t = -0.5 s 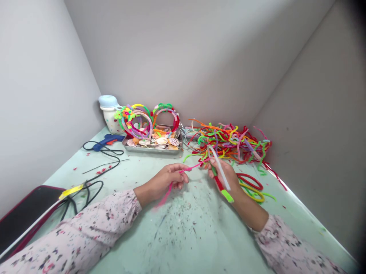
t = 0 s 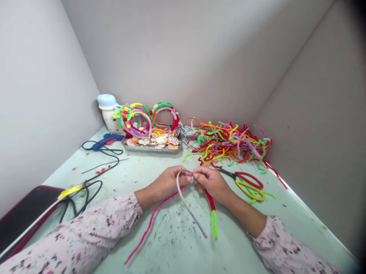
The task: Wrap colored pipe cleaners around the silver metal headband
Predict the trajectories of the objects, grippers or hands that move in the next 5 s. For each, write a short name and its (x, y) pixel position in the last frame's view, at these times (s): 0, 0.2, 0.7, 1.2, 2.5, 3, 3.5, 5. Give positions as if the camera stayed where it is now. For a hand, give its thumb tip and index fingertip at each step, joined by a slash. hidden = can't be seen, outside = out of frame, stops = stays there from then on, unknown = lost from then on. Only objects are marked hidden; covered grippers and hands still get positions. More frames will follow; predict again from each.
silver headband partly wrapped in red and green: (189, 174) (187, 175) (187, 176) (186, 177) (205, 193) (208, 193) (211, 190) (210, 186)
pink pipe cleaner: (156, 211) (153, 213) (155, 214) (158, 216) (155, 219) (156, 220) (154, 223) (154, 213)
left hand: (193, 179)/(191, 181) (192, 180)/(190, 183) (189, 180)/(190, 184) (187, 181)/(188, 185) (192, 186)/(191, 189) (191, 186)/(189, 189) (191, 191)/(195, 194) (190, 175)/(189, 173)
right hand: (194, 175)/(193, 178) (192, 177)/(192, 179) (192, 176)/(193, 179) (191, 176)/(193, 182) (193, 179)/(196, 187) (193, 179)/(197, 187) (195, 185)/(198, 193) (198, 173)/(201, 180)

